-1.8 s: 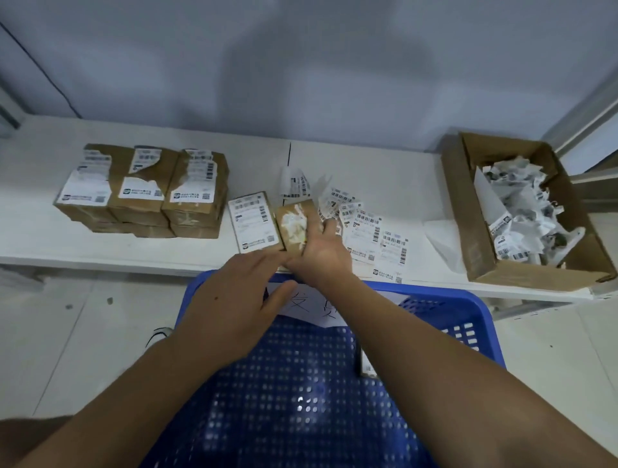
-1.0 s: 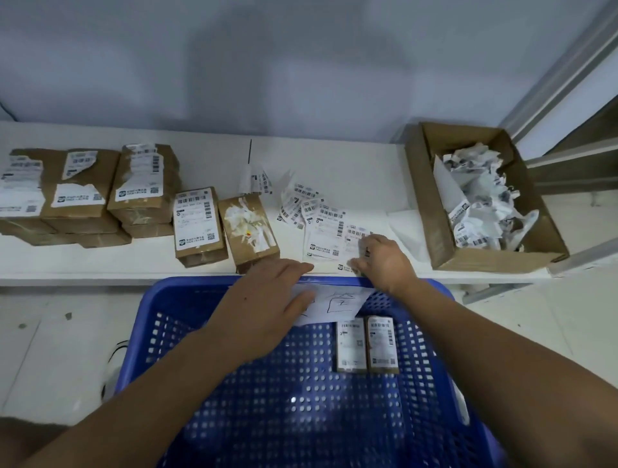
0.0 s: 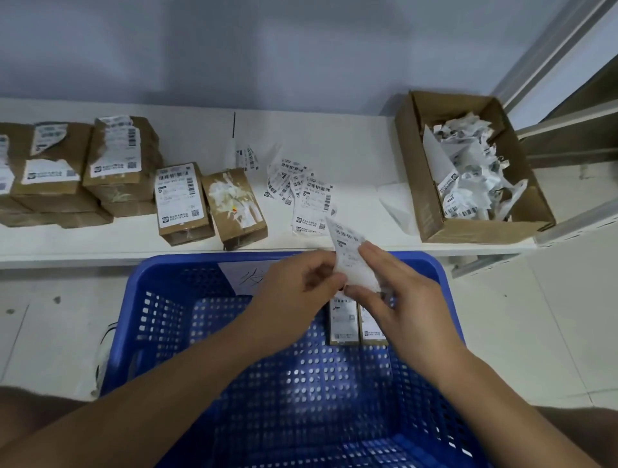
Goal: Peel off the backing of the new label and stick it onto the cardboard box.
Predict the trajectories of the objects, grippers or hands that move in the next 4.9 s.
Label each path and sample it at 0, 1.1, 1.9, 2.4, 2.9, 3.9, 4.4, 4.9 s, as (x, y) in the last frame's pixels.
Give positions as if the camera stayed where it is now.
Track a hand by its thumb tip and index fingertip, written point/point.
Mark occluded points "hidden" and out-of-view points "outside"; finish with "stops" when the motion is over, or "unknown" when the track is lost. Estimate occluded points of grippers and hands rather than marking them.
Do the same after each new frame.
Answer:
white shipping label: (351, 255) (331, 222) (323, 248) (298, 241) (324, 230) (324, 224) (323, 226) (390, 227)
left hand: (339, 274)/(347, 266) (311, 254)/(319, 255) (315, 255)/(324, 254) (317, 255)/(327, 256) (324, 255)/(327, 262) (306, 264)/(303, 260) (302, 258)/(321, 246) (284, 248)/(288, 234)
right hand: (350, 290)/(359, 245) (341, 251)/(339, 227) (332, 256)/(327, 245) (334, 257)/(327, 248) (337, 255)/(329, 251) (329, 262)/(323, 244) (343, 247)/(338, 239) (426, 215)/(419, 209)

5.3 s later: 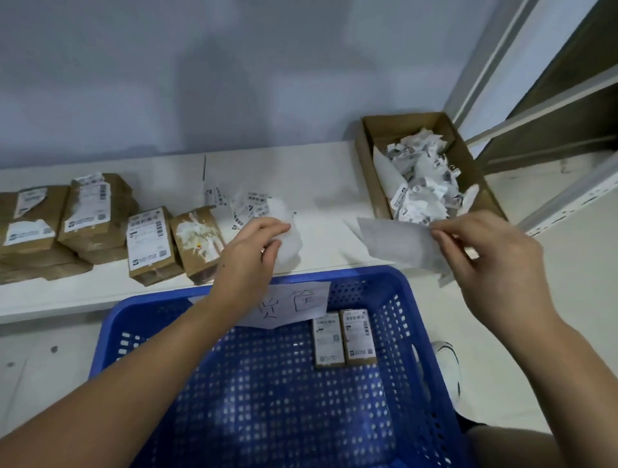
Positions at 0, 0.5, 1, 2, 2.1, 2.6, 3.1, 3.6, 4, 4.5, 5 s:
white shipping label: (402, 243) (450, 255) (438, 258) (255, 267) (258, 268) (260, 259) (278, 257) (290, 245) (291, 242) (260, 253) (260, 257)
white label backing paper: (284, 234) (407, 192) (423, 194) (410, 195) stops
small cardboard box with label residue: (200, 242) (200, 242) (200, 242) (200, 242) (200, 242) (200, 242) (200, 242) (219, 232) (221, 231) (216, 267) (242, 279)
left hand: (274, 241)/(285, 226) (399, 204)/(409, 195) (398, 206)/(416, 210) (238, 285)/(232, 261) (239, 284)/(235, 261) (237, 274)/(235, 246) (220, 274)/(218, 249) (247, 258)/(236, 232) (241, 246)/(199, 211) (250, 313)/(185, 239) (247, 292)/(194, 212)
right hand: (441, 234)/(435, 229) (479, 248)/(472, 247) (465, 248)/(455, 252) (255, 303)/(252, 293) (254, 309)/(251, 291) (275, 255)/(271, 230) (289, 252)/(279, 227) (301, 242)/(290, 219) (302, 237)/(292, 214) (274, 253)/(269, 229) (273, 251)/(269, 229)

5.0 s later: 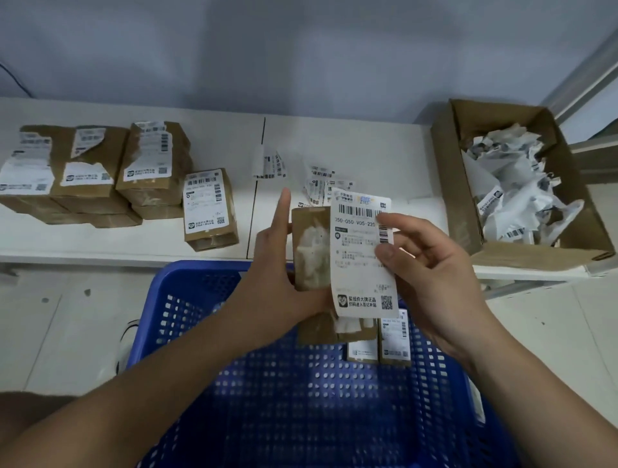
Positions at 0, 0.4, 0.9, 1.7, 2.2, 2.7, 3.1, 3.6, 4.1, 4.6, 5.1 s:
white shipping label: (363, 254) (354, 269) (346, 281) (342, 280) (341, 280) (344, 279) (361, 303) (357, 306) (349, 286) (337, 267) (350, 260)
small cardboard box with label residue: (330, 273) (337, 276) (337, 280) (337, 282) (337, 281) (336, 276) (358, 303) (354, 307) (347, 288) (338, 270) (349, 263)
left hand: (349, 295)/(289, 187) (316, 232)/(317, 213) (300, 225)/(324, 219) (300, 229)/(323, 218) (308, 236)/(323, 220) (313, 244)/(323, 219) (335, 259)/(348, 235) (335, 261)/(350, 241) (317, 242)/(334, 222) (332, 257)/(315, 193) (338, 329)/(315, 188)
right hand: (381, 251)/(379, 223) (372, 263)/(370, 233) (363, 275)/(359, 246) (362, 274)/(356, 245) (358, 275)/(354, 246) (353, 273)/(379, 260) (357, 267)/(371, 221) (374, 250)/(367, 242) (351, 271)/(368, 206) (327, 310)/(353, 219) (336, 311)/(356, 219)

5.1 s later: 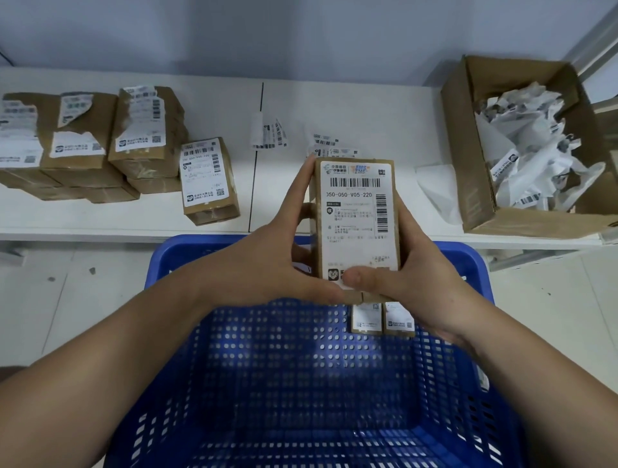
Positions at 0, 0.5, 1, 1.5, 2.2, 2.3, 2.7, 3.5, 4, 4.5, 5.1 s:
white shipping label: (357, 226) (359, 219) (372, 262) (379, 266) (336, 254) (338, 252) (352, 205) (373, 233) (366, 236) (400, 231) (352, 310)
small cardboard box with label residue: (356, 230) (358, 224) (370, 264) (377, 269) (337, 258) (338, 255) (352, 209) (369, 234) (361, 238) (395, 235) (351, 313)
small cardboard box with intact label: (208, 180) (208, 180) (208, 180) (208, 180) (208, 180) (208, 180) (208, 180) (199, 175) (235, 180) (247, 177) (280, 316)
left hand: (345, 297)/(319, 147) (341, 291)/(329, 144) (338, 326)/(353, 175) (346, 331)/(363, 179) (303, 182)/(317, 195) (312, 189)/(319, 174) (345, 254)/(311, 164) (238, 202)/(206, 161) (256, 206)/(217, 165) (272, 197)/(226, 142) (301, 328)/(267, 291)
right hand: (343, 279)/(364, 183) (356, 284)/(380, 165) (414, 208)/(406, 200) (411, 185)/(414, 210) (351, 307)/(362, 176) (354, 299)/(367, 173) (363, 235)/(375, 170) (362, 286)/(399, 191) (359, 287)/(386, 198) (383, 283)/(435, 191) (334, 332)/(378, 299)

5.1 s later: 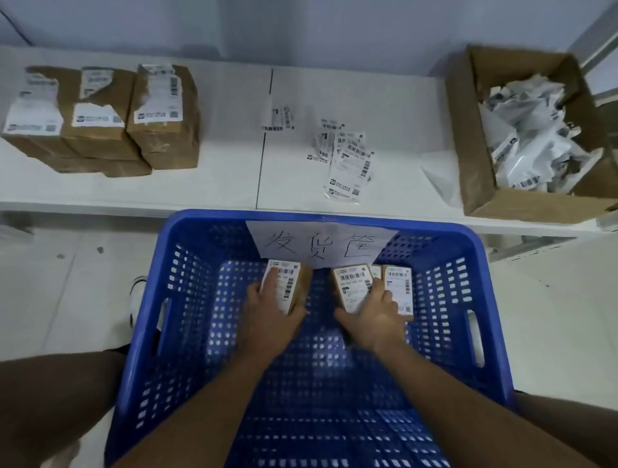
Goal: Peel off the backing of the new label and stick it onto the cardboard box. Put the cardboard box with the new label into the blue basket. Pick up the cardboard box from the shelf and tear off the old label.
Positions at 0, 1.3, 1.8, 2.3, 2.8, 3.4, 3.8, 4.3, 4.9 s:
white shipping label: (354, 288) (337, 290) stops
small cardboard box with label residue: (352, 290) (336, 291) stops
small cardboard box with intact label: (285, 289) (298, 285) (308, 289) stops
small cardboard box with torn label: (163, 104) (163, 104) (163, 104) (163, 104) (163, 104) (206, 96) (270, 145) (289, 161) (290, 162)
small cardboard box with label torn in two: (102, 110) (102, 110) (102, 110) (102, 110) (102, 110) (102, 110) (105, 104) (101, 96) (106, 97)
left hand: (305, 300)/(272, 266) (319, 295)/(297, 269) (316, 298)/(304, 269) (236, 258)/(231, 220) (85, 133)/(67, 91) (116, 113)/(82, 66) (143, 125)/(98, 69) (136, 120)/(102, 69) (133, 114)/(107, 69)
right hand: (336, 308)/(379, 279) (343, 312)/(364, 300) (347, 311)/(357, 296) (284, 265)/(287, 237) (114, 97)/(164, 72) (160, 102)/(198, 71) (243, 162)/(269, 117) (262, 173)/(293, 133) (262, 175)/(292, 135)

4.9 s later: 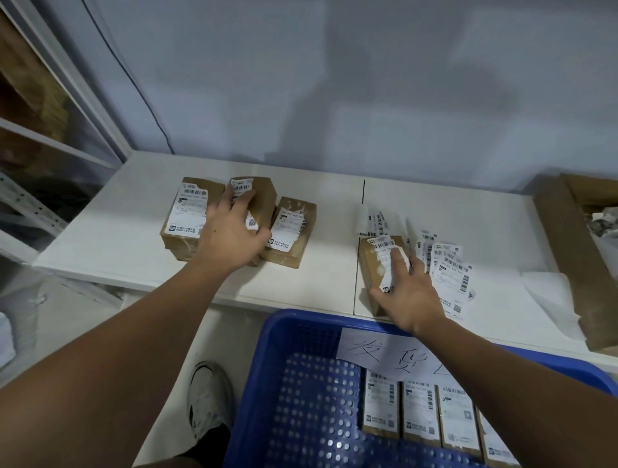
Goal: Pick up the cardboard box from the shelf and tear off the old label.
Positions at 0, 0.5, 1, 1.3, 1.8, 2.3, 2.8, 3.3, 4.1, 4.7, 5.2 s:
small cardboard box with torn label: (386, 269) (386, 268) (386, 269) (382, 268) (382, 268) (382, 268) (382, 268) (393, 274) (442, 285) stops
small taped cardboard box with torn label: (289, 232) (289, 232) (289, 232) (289, 232) (289, 232) (293, 228) (296, 227) (345, 235) (519, 374) (490, 340) (533, 394)
left hand: (266, 226)/(252, 189) (263, 231)/(248, 199) (263, 229)/(247, 192) (259, 237)/(240, 193) (262, 234)/(244, 186) (308, 242)/(298, 208) (309, 251)/(303, 215) (360, 269)/(355, 219) (535, 400)/(519, 331) (484, 333)/(477, 274) (550, 417)/(560, 330)
right hand: (366, 284)/(395, 247) (366, 285)/(396, 248) (366, 284)/(395, 248) (364, 282)/(391, 247) (365, 283)/(391, 249) (365, 284)/(392, 248) (366, 282)/(393, 247) (378, 286)/(410, 252) (562, 403)/(574, 327) (533, 359)/(529, 310) (542, 372)/(529, 342)

